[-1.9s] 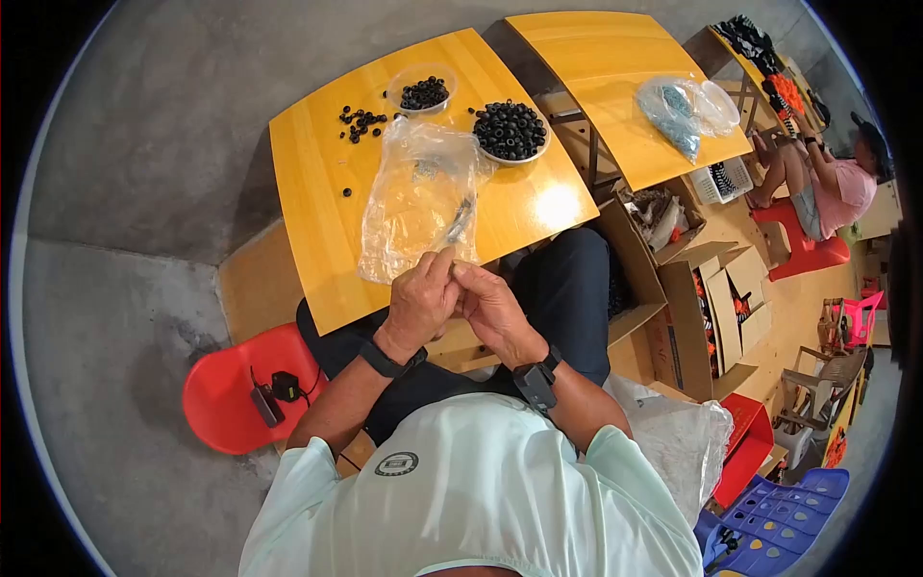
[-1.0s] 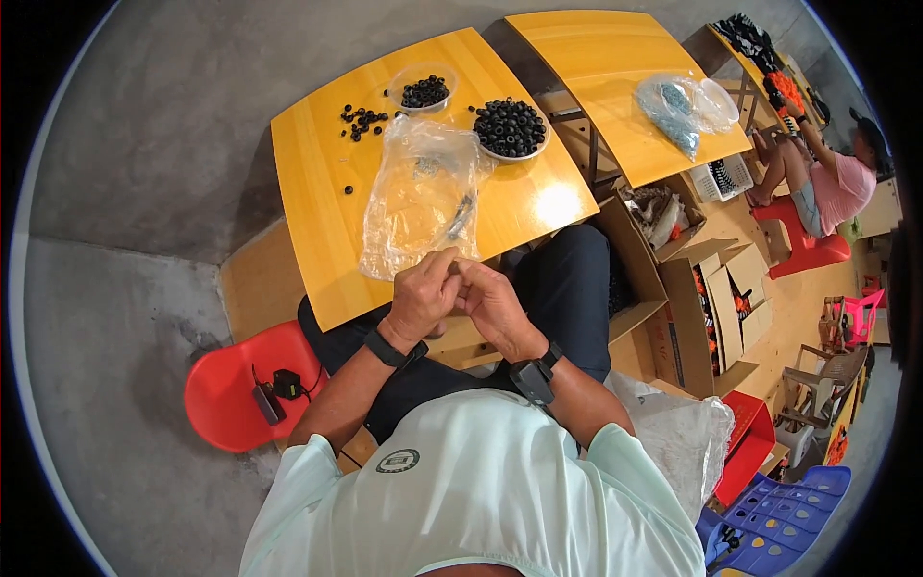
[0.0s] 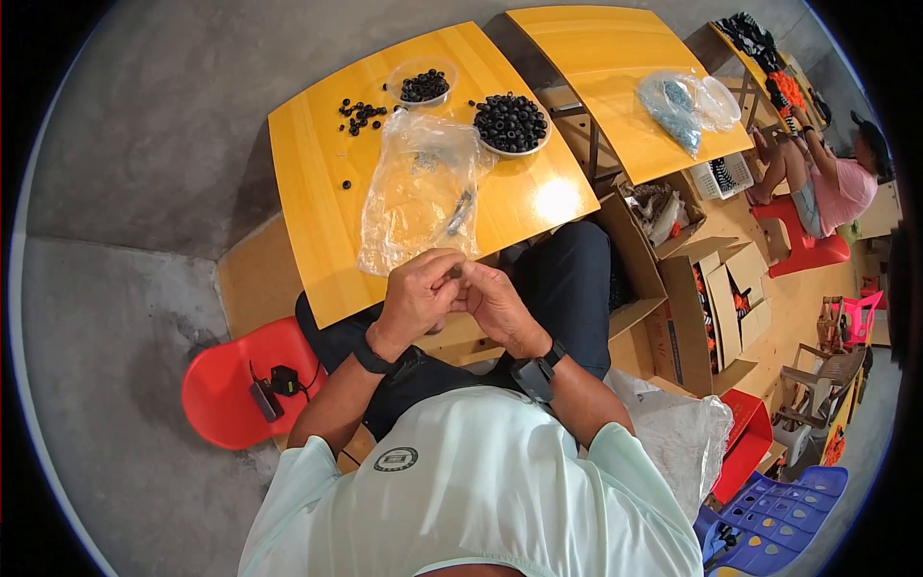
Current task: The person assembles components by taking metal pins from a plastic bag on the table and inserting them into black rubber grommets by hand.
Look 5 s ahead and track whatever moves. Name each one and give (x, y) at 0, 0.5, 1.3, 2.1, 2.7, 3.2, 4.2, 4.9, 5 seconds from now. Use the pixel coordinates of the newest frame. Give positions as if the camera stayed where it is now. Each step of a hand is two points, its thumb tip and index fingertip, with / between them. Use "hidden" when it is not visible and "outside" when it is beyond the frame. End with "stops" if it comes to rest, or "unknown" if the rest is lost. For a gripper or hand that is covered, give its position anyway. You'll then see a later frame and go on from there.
black rubber grommet: (456, 273) (458, 269) hidden hidden hidden hidden (468, 248) stops
left hand: (454, 278)/(458, 258) (463, 283)/(465, 263) (442, 245)/(459, 252) (427, 242)/(453, 253) (419, 243)/(445, 253) (417, 245)/(441, 258) (468, 261)/(467, 239) stops
right hand: (467, 263)/(441, 274) (470, 260)/(446, 266) (435, 276)/(431, 264) (421, 269)/(416, 262) (418, 281)/(414, 272) (417, 283)/(409, 272) (483, 241)/(459, 242) stops

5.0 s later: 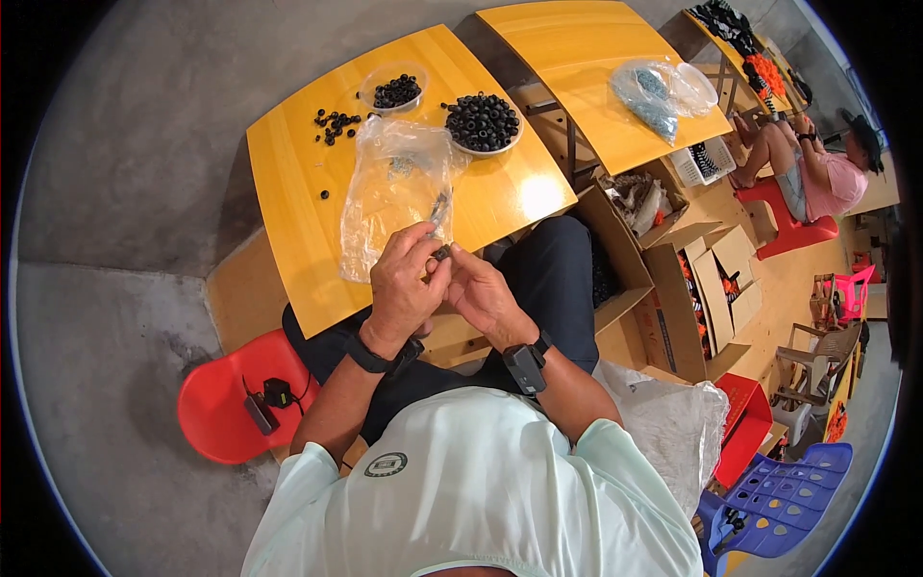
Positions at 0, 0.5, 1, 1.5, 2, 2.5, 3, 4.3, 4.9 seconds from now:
black rubber grommet: (441, 252) (440, 255) (541, 214) (624, 261) hidden hidden hidden hidden hidden
black rubber grommet: (325, 193) (325, 193) (325, 193) (327, 195) (338, 199) (433, 259) (441, 246) (481, 258) (479, 261)
left hand: (441, 260)/(438, 245) (441, 262)/(440, 246) (385, 236)/(382, 231) (326, 196)/(321, 187) (341, 210)/(339, 200) (434, 270)/(434, 256) (401, 227)/(399, 220) (324, 189)/(322, 190) (322, 191)/(322, 191)
right hand: (457, 246)/(434, 249) (457, 252)/(437, 254) (559, 216)/(538, 212) (632, 259)/(624, 256) (614, 237)/(603, 232) (447, 247)/(428, 257) (452, 242)/(446, 255) (490, 253)/(484, 262) (492, 256)/(476, 272)

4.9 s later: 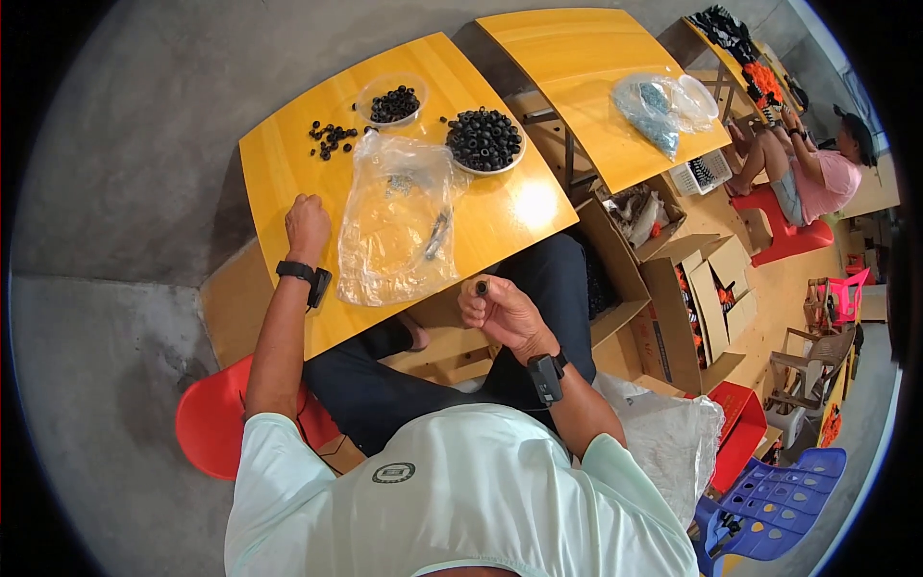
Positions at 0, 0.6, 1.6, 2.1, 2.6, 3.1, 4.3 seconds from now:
black rubber grommet: (482, 288) (481, 285) (507, 292) (480, 286) (481, 290) (458, 289) (448, 293)
left hand: (316, 207)/(317, 207) (319, 213)/(317, 210) (324, 218)/(323, 214) (335, 206)/(337, 205) (340, 205)/(338, 207) (351, 232)/(357, 227) (429, 290)/(431, 280)
right hand: (495, 283)/(479, 299) (494, 281)/(483, 293) (516, 287)/(506, 295) (491, 280)/(477, 293) (493, 284)/(480, 295) (471, 281)/(459, 294) (456, 283)/(440, 295)

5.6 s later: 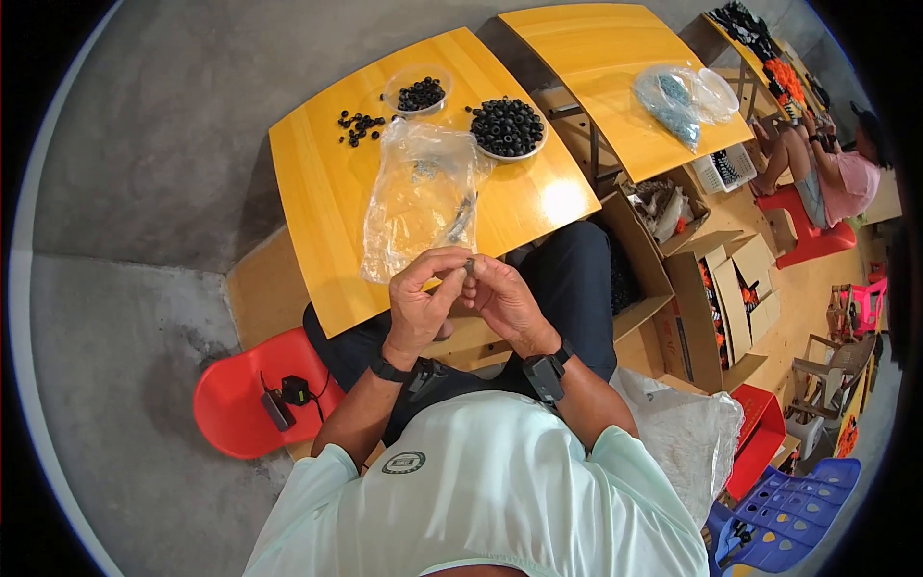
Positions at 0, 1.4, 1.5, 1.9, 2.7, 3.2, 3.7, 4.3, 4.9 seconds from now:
black rubber grommet: (470, 265) (501, 246) (490, 251) (472, 271) (470, 270) (454, 258) (445, 253) (448, 260) (452, 261)
left hand: (460, 271)/(465, 260) (381, 183)/(383, 181) (423, 226)/(426, 219) (454, 265)/(455, 260) (461, 270)/(457, 263) (448, 263)/(444, 250) (438, 262)/(433, 248) (442, 266)/(437, 257) (443, 269)/(442, 258)
right hand: (481, 261)/(467, 271) (512, 243)/(498, 252) (502, 247)/(487, 256) (482, 268)/(466, 271) (477, 270)/(463, 271) (463, 261)/(451, 257) (455, 256)/(444, 248) (460, 263)/(446, 258) (455, 263)/(441, 260)

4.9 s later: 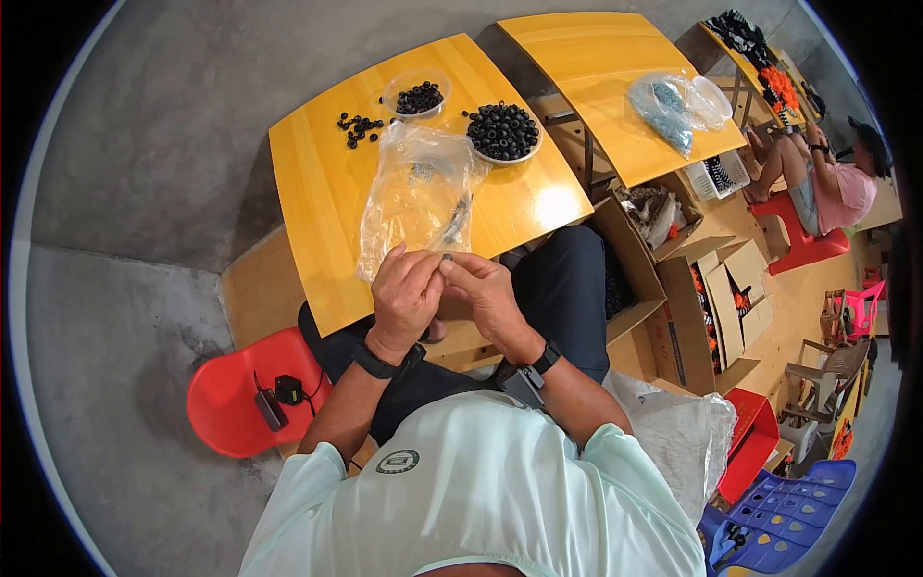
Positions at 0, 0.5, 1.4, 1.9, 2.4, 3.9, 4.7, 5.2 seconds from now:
black rubber grommet: (447, 260) hidden hidden hidden hidden hidden (463, 283) (464, 292)
left hand: (439, 267)/(438, 256) (441, 281)/(442, 269) (443, 293)/(445, 279) (445, 296)/(453, 279) (451, 277)/(451, 290) (469, 284)/(466, 284) (473, 296)/(475, 275) (463, 304)/(467, 283)
right hand: (451, 262)/(437, 258) (450, 269)/(435, 276) (454, 281)/(435, 292) (451, 287)/(434, 292) (436, 302)/(431, 306) (446, 295)/(438, 307) (475, 279)/(452, 285) (478, 287)/(454, 298)

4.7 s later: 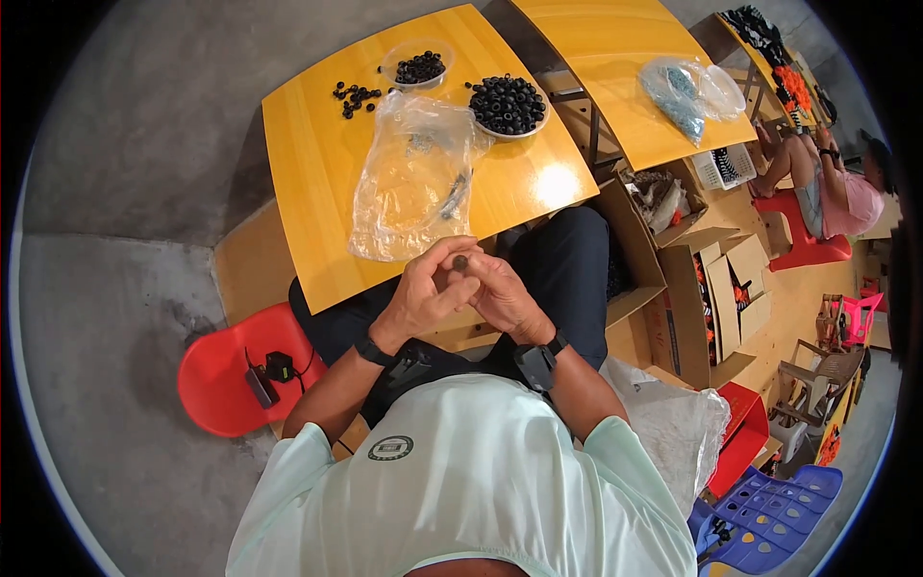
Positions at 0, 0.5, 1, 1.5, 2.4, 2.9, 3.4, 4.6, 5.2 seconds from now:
black rubber grommet: hidden hidden hidden hidden hidden (347, 116) hidden (424, 225) (445, 239)
left hand: (470, 277)/(473, 254) (459, 285)/(464, 262) (456, 287)/(464, 267) (458, 286)/(465, 265) (335, 144)/(334, 148) (353, 120)/(346, 115) (401, 154)/(397, 148) (438, 222)/(440, 203) (450, 240)/(443, 225)
right hand: (473, 258)/(448, 264) (475, 267)/(449, 278) (474, 271)/(450, 283) (476, 268)/(452, 283) (622, 236)/(618, 232) (621, 267)/(618, 266) (586, 219)/(577, 214) (445, 216)/(433, 213) (456, 217)/(437, 221)

